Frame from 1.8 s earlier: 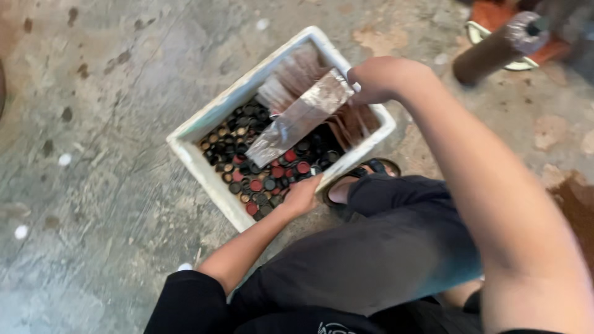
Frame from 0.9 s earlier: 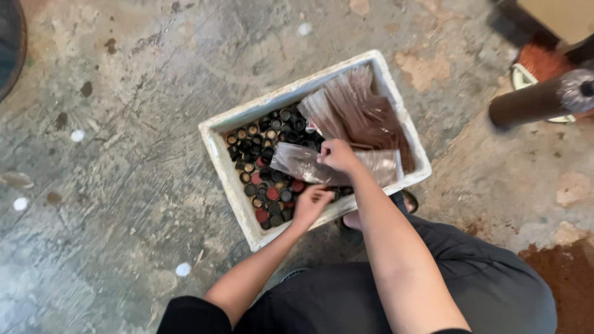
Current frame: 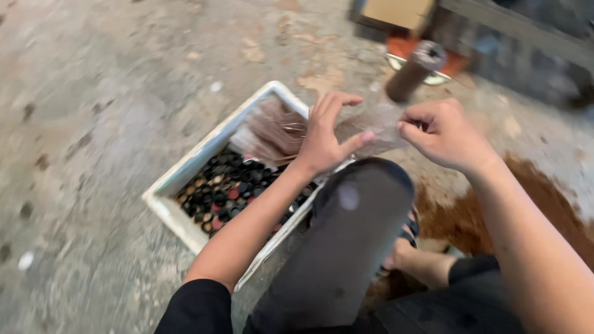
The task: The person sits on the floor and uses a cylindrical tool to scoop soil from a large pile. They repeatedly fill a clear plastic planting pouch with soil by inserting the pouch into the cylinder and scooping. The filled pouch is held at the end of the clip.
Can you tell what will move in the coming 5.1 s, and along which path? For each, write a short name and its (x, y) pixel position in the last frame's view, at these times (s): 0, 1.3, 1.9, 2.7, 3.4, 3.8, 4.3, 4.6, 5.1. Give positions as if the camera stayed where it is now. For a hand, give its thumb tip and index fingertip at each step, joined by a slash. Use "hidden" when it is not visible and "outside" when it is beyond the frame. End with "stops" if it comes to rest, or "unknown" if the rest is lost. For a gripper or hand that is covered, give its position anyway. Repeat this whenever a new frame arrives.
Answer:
clear plastic pouch: (373, 128) (478, 199) (470, 220) (439, 236) (450, 243) (452, 243) (448, 241) (444, 246) (451, 227)
gray cylindrical pipe scoop: hidden (479, 275) (479, 275) (479, 275) (479, 275) (479, 275) (479, 275) (479, 275) (453, 266)
left hand: (372, 133)/(362, 104) (487, 188)/(489, 193) (456, 220)/(478, 209) (442, 209)/(442, 209) (429, 212)/(432, 213) (434, 227)/(443, 224) (441, 221)/(448, 226) (440, 239)/(450, 232) (445, 226)/(466, 211)
right hand: (403, 125)/(422, 138) (492, 200)/(484, 205) (490, 229)/(485, 235) (474, 250)/(464, 260) (480, 262)/(472, 269) (471, 250)/(463, 260) (464, 259)/(453, 263) (460, 262)/(443, 260) (423, 260)/(464, 277)

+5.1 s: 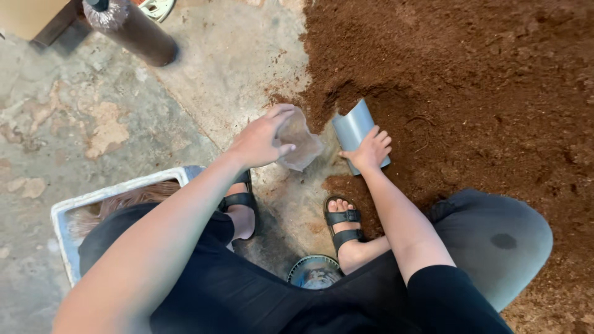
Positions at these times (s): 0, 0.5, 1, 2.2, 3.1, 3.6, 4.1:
clear plastic pouch: (299, 142) (297, 131) (292, 129) (293, 128) (315, 154) (291, 182) (317, 212)
gray cylindrical pipe scoop: (359, 135) (367, 136) (358, 142) (356, 131) (378, 85) (375, 109) (382, 110)
left hand: (293, 150)/(295, 114) (290, 142)/(291, 107) (281, 143)/(289, 104) (273, 143)/(288, 102) (303, 153)/(316, 110) (300, 143)/(304, 113) (348, 168)/(345, 123)
right hand: (341, 154)/(378, 128) (354, 162)/(367, 116) (346, 167)/(368, 128) (328, 149)/(374, 139) (366, 95)/(392, 90) (338, 137)/(399, 101) (369, 132)/(401, 95)

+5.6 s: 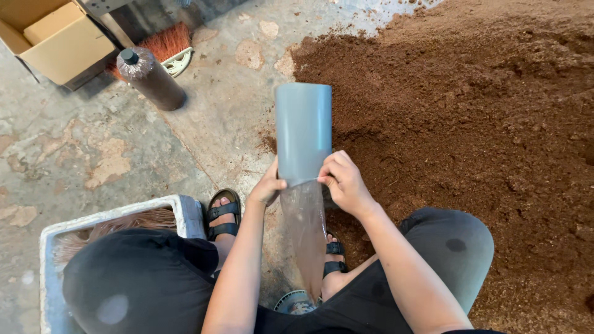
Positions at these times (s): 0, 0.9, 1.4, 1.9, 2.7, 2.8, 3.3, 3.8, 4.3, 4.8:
clear plastic pouch: (304, 232) (310, 232) (300, 238) (306, 242) (303, 239) (300, 240) (301, 240) (296, 241) (302, 238) (308, 239)
gray cylindrical pipe scoop: (303, 134) (305, 139) (308, 142) (319, 140) (295, 133) (296, 132) (300, 135) (305, 146) (297, 140) (296, 143)
left hand: (296, 185)/(289, 142) (308, 177)/(294, 151) (306, 183)/(297, 153) (306, 178)/(305, 151) (279, 169)/(289, 159) (281, 167)/(286, 151) (288, 169)/(281, 142) (298, 180)/(289, 155) (291, 168)/(282, 148) (300, 174)/(274, 146)
right hand: (316, 176)/(322, 179) (308, 177)/(315, 179) (303, 180)/(310, 182) (302, 177)/(307, 181) (313, 176)/(319, 175) (313, 177)/(320, 179) (309, 172)/(318, 168) (313, 182)/(324, 170) (309, 166)/(326, 154) (293, 178)/(322, 148)

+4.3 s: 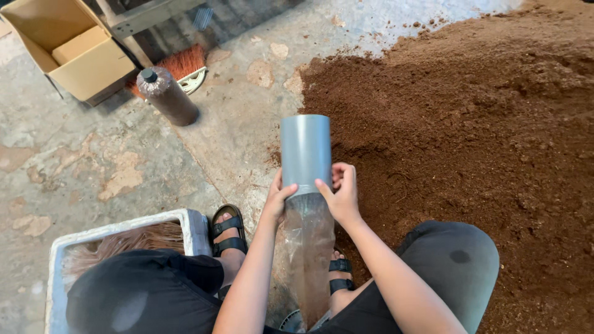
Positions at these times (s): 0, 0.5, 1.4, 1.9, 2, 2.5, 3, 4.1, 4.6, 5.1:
clear plastic pouch: (310, 252) (316, 254) (310, 255) (307, 259) (307, 258) (319, 256) (320, 249) (319, 242) (309, 242) (306, 259)
gray cylindrical pipe scoop: (306, 155) (305, 158) (314, 164) (318, 174) (319, 176) (310, 169) (308, 165) (342, 151) (356, 149) (332, 172)
left hand: (300, 183)/(291, 163) (309, 188)/(283, 160) (320, 197)/(292, 156) (321, 205)/(297, 163) (321, 207)/(293, 166) (314, 196)/(301, 175) (313, 188)/(301, 166) (329, 194)/(321, 149) (332, 184)/(330, 158) (324, 196)/(316, 187)
right hand: (318, 181)/(335, 168) (302, 192)/(331, 163) (312, 194)/(332, 168) (313, 186)/(326, 175) (312, 187)/(324, 176) (309, 193)/(326, 165) (315, 200)/(327, 165) (336, 196)/(360, 155) (332, 187)/(366, 168) (314, 197)/(341, 184)

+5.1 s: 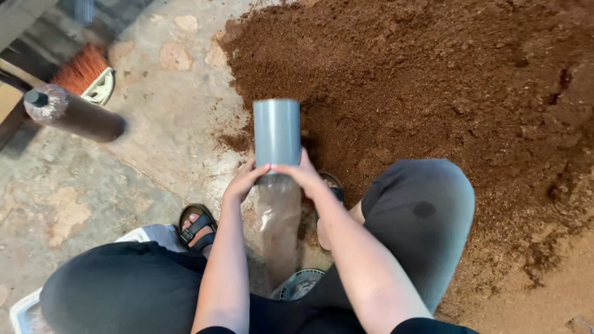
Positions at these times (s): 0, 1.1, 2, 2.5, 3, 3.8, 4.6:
clear plastic pouch: (280, 227) (271, 191) (282, 167) (284, 170) (281, 176) (274, 162) (277, 188)
gray cylindrical pipe scoop: (278, 135) (291, 134) (311, 114) (313, 115) (313, 119) (277, 100) (282, 119)
left hand: (277, 162)/(270, 155) (282, 148)/(275, 150) (299, 124)/(294, 117) (305, 134)/(295, 126) (302, 142)/(296, 130) (276, 154)/(248, 103) (279, 173)/(257, 119)
right hand: (266, 167)/(291, 145) (278, 145)/(301, 151) (299, 137)/(315, 130) (293, 129)/(315, 132) (292, 139)/(317, 134) (274, 156)/(287, 106) (275, 168)/(299, 122)

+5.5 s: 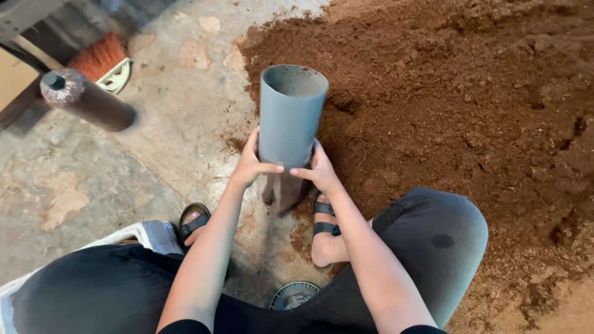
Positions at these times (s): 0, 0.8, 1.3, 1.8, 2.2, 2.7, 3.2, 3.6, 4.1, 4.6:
gray cylindrical pipe scoop: (291, 117) (286, 119) (279, 119) (289, 131) (283, 130) (293, 136) (289, 127) (297, 125) (304, 122) (306, 131)
left hand: (286, 170)/(268, 124) (288, 158)/(272, 129) (286, 152)/(266, 131) (295, 167)/(274, 140) (293, 165)/(273, 147) (293, 167)/(277, 157) (293, 167)/(277, 145) (292, 170)/(282, 141) (296, 175)/(288, 128) (299, 182)/(278, 125)
right hand: (286, 172)/(302, 132) (305, 164)/(321, 157) (291, 167)/(292, 157) (297, 162)/(302, 167) (297, 160)/(302, 163) (303, 159)/(317, 138) (300, 161)/(321, 130) (295, 164)/(321, 129) (292, 168)/(320, 127) (294, 183)/(315, 138)

